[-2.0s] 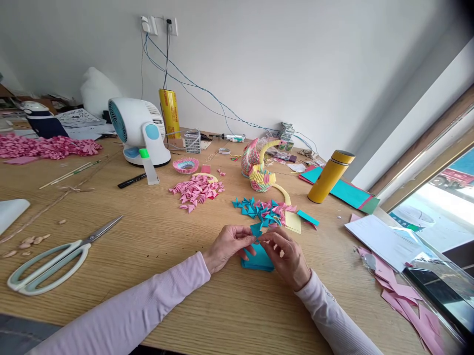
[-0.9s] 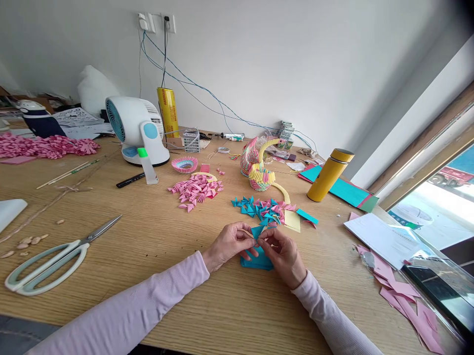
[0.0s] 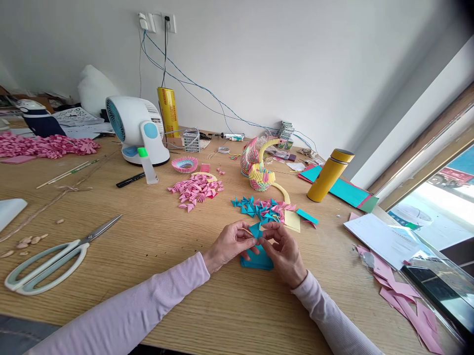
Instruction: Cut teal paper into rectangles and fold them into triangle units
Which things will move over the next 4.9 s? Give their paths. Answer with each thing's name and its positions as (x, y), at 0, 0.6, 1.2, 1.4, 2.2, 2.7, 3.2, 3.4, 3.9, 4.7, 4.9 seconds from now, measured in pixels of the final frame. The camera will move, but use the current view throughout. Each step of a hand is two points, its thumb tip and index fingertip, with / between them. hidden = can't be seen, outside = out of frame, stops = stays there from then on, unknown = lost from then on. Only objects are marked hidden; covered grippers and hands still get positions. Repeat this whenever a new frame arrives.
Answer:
left hand: (263, 240)/(255, 233) (260, 236)/(259, 232) (255, 230)/(253, 231) (254, 231)/(254, 232) (255, 232)/(255, 234) (256, 233)/(256, 235) (255, 231)/(255, 235) (255, 233)/(256, 234) (254, 238)/(257, 238) stops
right hand: (260, 239)/(264, 229) (260, 233)/(263, 224) (257, 232)/(257, 233) (256, 232)/(256, 234) (257, 231)/(255, 238) stops

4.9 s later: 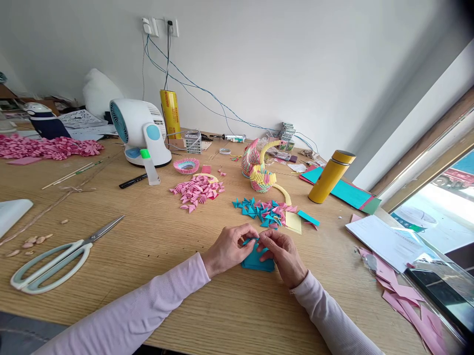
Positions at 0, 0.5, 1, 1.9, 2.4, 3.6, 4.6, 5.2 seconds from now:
small folded teal paper: (253, 240) (251, 241) (253, 237) (254, 235) (250, 228) (252, 232) stops
left hand: (254, 242)/(259, 241) (255, 242)/(257, 238) (260, 242)/(256, 239) (260, 238)/(257, 237) (254, 230)/(251, 232) (258, 237)/(254, 238) (257, 232)/(254, 231) (256, 230)/(255, 234)
right hand: (261, 235)/(259, 241) (258, 237)/(256, 242) (262, 236)/(260, 240) (260, 235)/(259, 240) (258, 226)/(255, 237) (258, 229)/(257, 233) (258, 232)/(257, 235) (256, 232)/(254, 238)

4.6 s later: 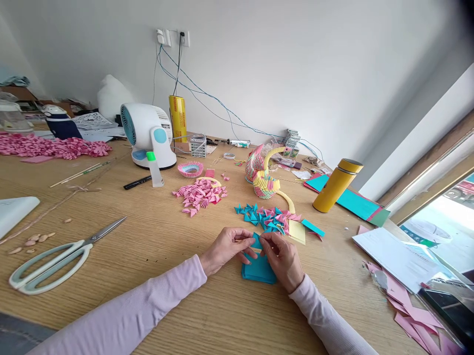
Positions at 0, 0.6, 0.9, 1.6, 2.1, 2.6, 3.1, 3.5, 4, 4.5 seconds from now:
left hand: (259, 241)/(256, 239) (259, 239)/(257, 242) (261, 244)/(253, 243) (259, 247)/(255, 241) (250, 242)/(255, 245) (257, 243)/(263, 243) (257, 247)/(265, 243) (259, 240)/(261, 238) (256, 233)/(253, 235) (254, 232)/(250, 234)
right hand: (260, 240)/(259, 244) (258, 241)/(256, 246) (256, 242)/(255, 248) (259, 242)/(257, 247) (256, 245)/(252, 250) (257, 239)/(255, 246) (257, 243)/(253, 245) (260, 241)/(257, 243) (260, 237)/(260, 233) (258, 240)/(266, 226)

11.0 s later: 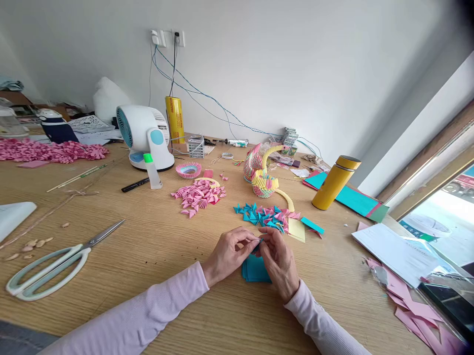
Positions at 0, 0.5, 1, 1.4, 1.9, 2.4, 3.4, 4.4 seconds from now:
left hand: (259, 243)/(261, 248) (259, 240)/(254, 240) (257, 237)/(257, 242) (256, 239)/(255, 239) (257, 234)/(258, 242) (261, 242)/(263, 241) (259, 239)/(256, 250) (261, 244)/(264, 249)
right hand: (261, 243)/(259, 233) (260, 239)/(258, 236) (261, 238)/(257, 237) (262, 242)/(256, 240) (263, 240)/(257, 238) (264, 241)/(257, 237) (260, 242)/(257, 244) (266, 240)/(263, 238)

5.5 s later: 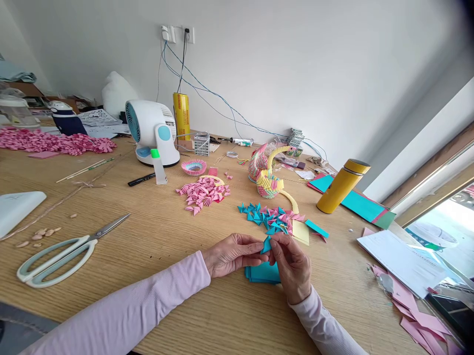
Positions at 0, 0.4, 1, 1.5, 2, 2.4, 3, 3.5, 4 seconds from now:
small folded teal paper: (266, 245) (266, 245) (266, 244) (265, 245) (263, 242) (262, 243) (262, 240) (259, 238) (257, 239)
left hand: (264, 247)/(267, 248) (264, 248)/(269, 249) (268, 246)/(270, 248) (267, 246)/(267, 249) (267, 248)/(265, 249) (266, 245)/(266, 247) (266, 245)/(261, 240) (259, 240)/(257, 237) (248, 234)/(259, 233)
right hand: (272, 244)/(269, 240) (272, 245)/(268, 242) (271, 242)/(268, 239) (269, 243)/(267, 240) (266, 244)/(263, 241) (268, 245)/(262, 242) (266, 243)/(266, 240) (261, 239)/(258, 239) (263, 239)/(259, 243)

